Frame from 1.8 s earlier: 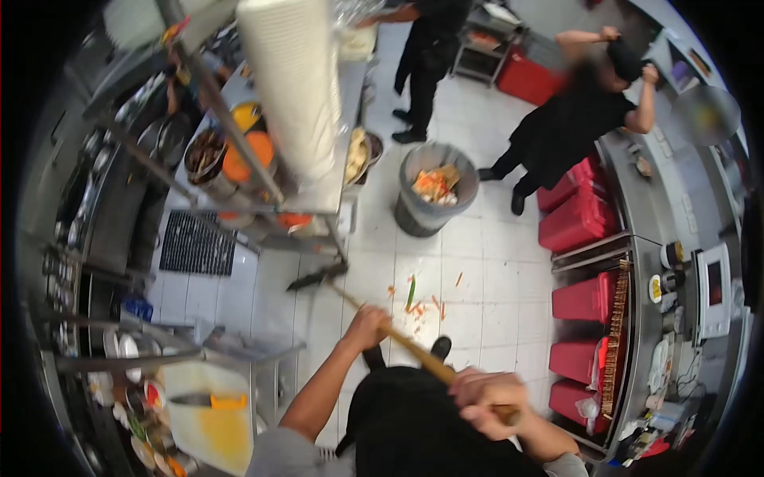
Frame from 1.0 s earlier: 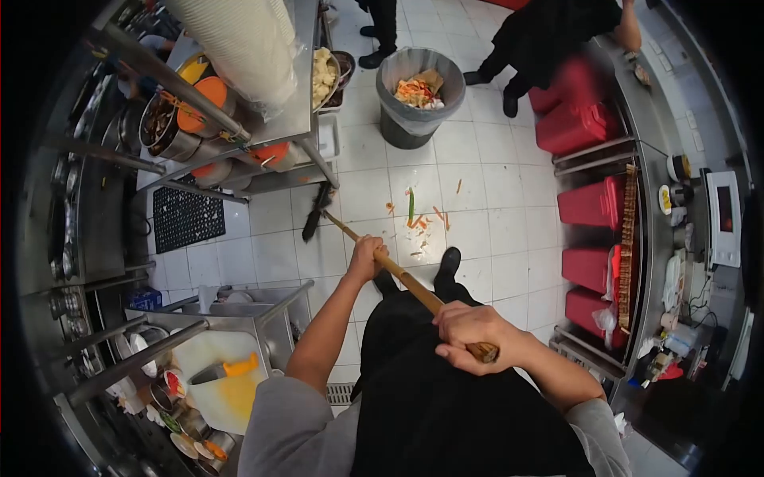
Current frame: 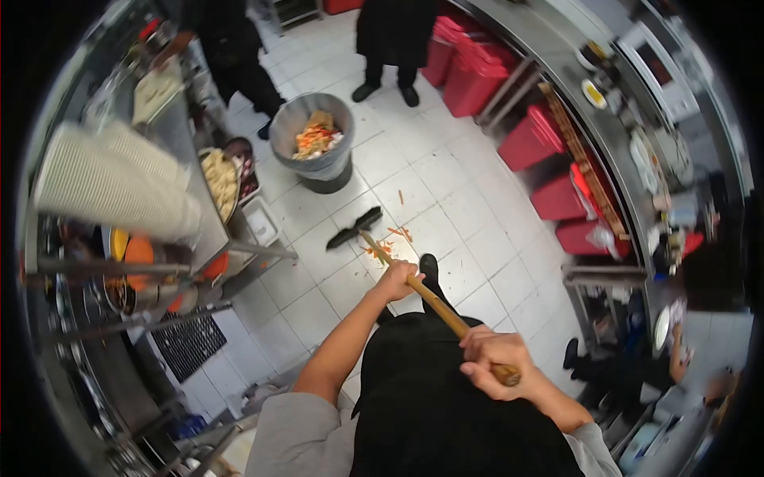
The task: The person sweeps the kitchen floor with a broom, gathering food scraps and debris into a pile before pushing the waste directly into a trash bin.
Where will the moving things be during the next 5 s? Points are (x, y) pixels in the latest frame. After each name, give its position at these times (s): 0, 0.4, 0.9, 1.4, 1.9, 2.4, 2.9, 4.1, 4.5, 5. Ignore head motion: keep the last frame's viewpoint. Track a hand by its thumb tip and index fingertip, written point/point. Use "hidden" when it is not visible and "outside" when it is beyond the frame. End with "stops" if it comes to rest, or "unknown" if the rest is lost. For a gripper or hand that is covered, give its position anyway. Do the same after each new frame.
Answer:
broom with wooden handle and black bristles: (420, 287) (468, 212) (550, 210) (572, 105) (595, 27) outside outside outside outside outside
left hand: (422, 274)/(408, 276) (467, 217)/(447, 216) (519, 222)/(506, 228) (536, 138)/(534, 123) (491, 14)/(483, 5) outside outside outside outside outside
right hand: (466, 362)/(491, 370) (524, 259)/(532, 275) (647, 218)/(649, 233) (662, 99)/(656, 113) (639, 41)/(635, 51) outside outside unknown

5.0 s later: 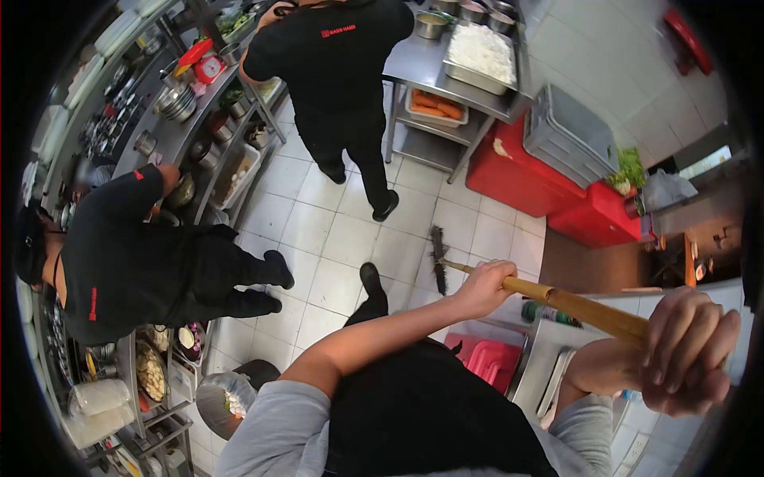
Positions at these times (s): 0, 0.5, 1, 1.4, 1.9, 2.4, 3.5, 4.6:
broom with wooden handle and black bristles: (525, 289) (455, 147) (411, 80) (346, 63) (343, 8) outside outside outside
left hand: (511, 286)/(508, 280) (456, 183)/(458, 180) (406, 124)/(408, 120) (356, 99)/(355, 98) (360, 38)/(358, 41) (329, 17)/(329, 21) (336, 1)/(332, 5) outside
right hand: (714, 385)/(694, 371) (519, 55)/(524, 85) (465, 2)/(473, 22) (363, 2)/(370, 7) outside outside outside outside

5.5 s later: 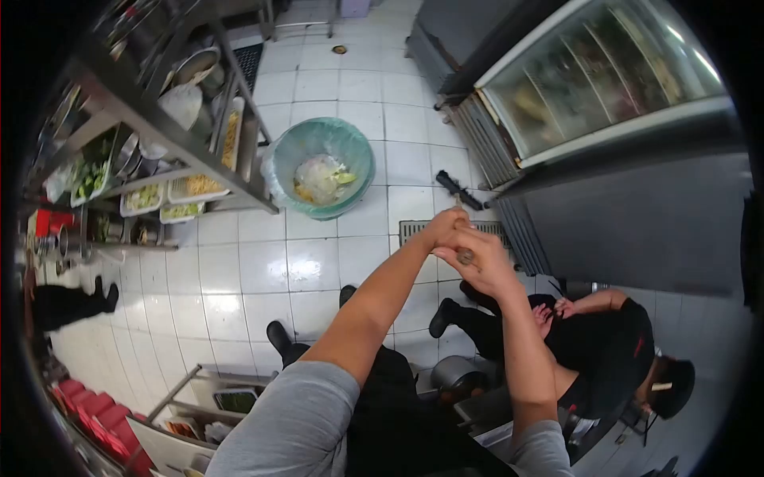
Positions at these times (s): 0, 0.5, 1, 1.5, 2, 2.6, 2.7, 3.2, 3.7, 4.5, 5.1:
broom with wooden handle and black bristles: (458, 205) (338, 309) (210, 344) (154, 356) (84, 314) (85, 345) (83, 352) (68, 351) (57, 359) (55, 372) (50, 366)
left hand: (471, 231)/(466, 228) (362, 296)/(348, 302) (247, 312)/(236, 318) (188, 328)/(189, 327) (108, 286)/(111, 293) (104, 329)/(103, 327) (99, 335)/(99, 336) (84, 330)/(88, 333) (68, 342)/(71, 344) (66, 355)/(67, 355) (60, 353)/(63, 357)
right hand: (445, 257)/(453, 249) (386, 336)/(390, 323) (197, 402)/(219, 389) (118, 404)/(130, 404) (43, 328)/(49, 322) (64, 355)/(68, 354) (66, 362)/(70, 361) unknown

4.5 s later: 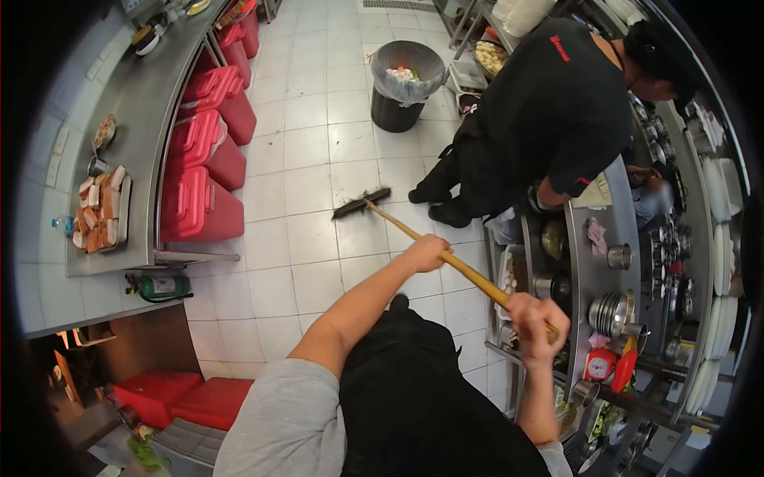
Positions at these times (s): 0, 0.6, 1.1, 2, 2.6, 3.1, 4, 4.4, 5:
broom with wooden handle and black bristles: (451, 260) (425, 176) (459, 85) (462, 97) (473, 104) (466, 83) (449, 88) (395, 110) (361, 163)
left hand: (447, 258)/(444, 258) (426, 190)/(413, 191) (467, 139)/(450, 135) (463, 147)/(450, 143) (474, 150)/(463, 153) (472, 129)/(461, 130) (450, 127)/(445, 128) (395, 142)/(394, 144) (361, 209)/(361, 211)
right hand: (534, 317)/(534, 333) (485, 205)/(490, 221) (534, 12)/(550, 36) (504, 34)/(509, 52) (552, 53)/(553, 69) (499, 27)/(501, 37) (544, 36)/(537, 55) (447, 94)/(439, 105) (392, 96)/(381, 142)

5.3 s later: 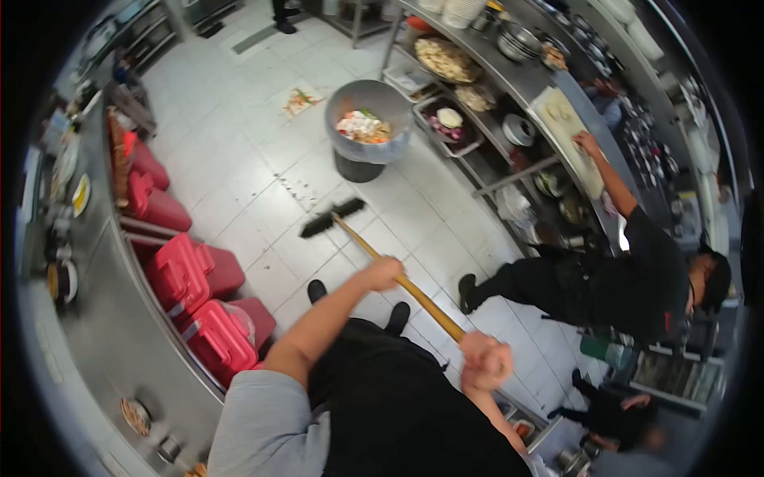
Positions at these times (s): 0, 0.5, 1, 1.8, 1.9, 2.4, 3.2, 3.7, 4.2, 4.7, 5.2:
broom with wooden handle and black bristles: (407, 285) (350, 267) (334, 217) (303, 132) (273, 138) (219, 118) (250, 54) (262, 7) (271, 17) (274, 19) (272, 10)
left hand: (397, 282)/(397, 280) (364, 267)/(358, 264) (342, 224)/(339, 223) (330, 148)/(319, 155) (311, 161)/(300, 173) (253, 139)/(253, 149) (267, 89)/(263, 94) (275, 40)/(270, 43) (293, 47)/(287, 54) (290, 46)/(286, 47) (279, 50)/(282, 52)
right hand: (493, 351)/(486, 360) (414, 374)/(418, 383) (381, 266)/(386, 280) (364, 74)/(400, 99) (353, 7)/(397, 40) (192, 39)/(216, 26) outside outside outside outside outside

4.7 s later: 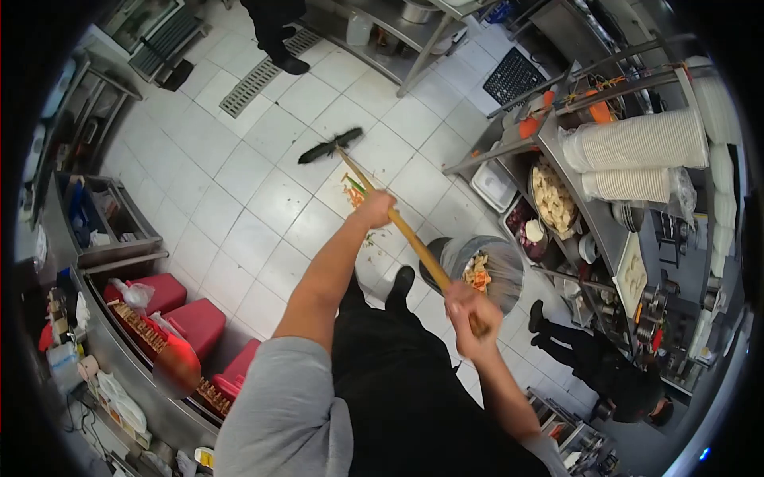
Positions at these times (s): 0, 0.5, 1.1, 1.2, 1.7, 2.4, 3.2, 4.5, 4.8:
broom with wooden handle and black bristles: (400, 224) (459, 307) (491, 330) (506, 335) (504, 257) (506, 270) (441, 345) outside (449, 467)
left hand: (399, 219)/(390, 216) (431, 294)/(433, 292) (460, 317)/(448, 308) (473, 319)/(463, 311) (488, 261)/(484, 250) (467, 282)/(459, 273) (408, 348)/(404, 335) (418, 289)/(419, 271) (487, 338)/(486, 328)
right hand: (459, 304)/(464, 318) (545, 426)/(546, 430) (560, 418)/(554, 430) (572, 430)/(564, 438) (522, 283)/(520, 293) (587, 356)/(564, 367) (475, 414)/(459, 422) outside (461, 452)/(456, 454)

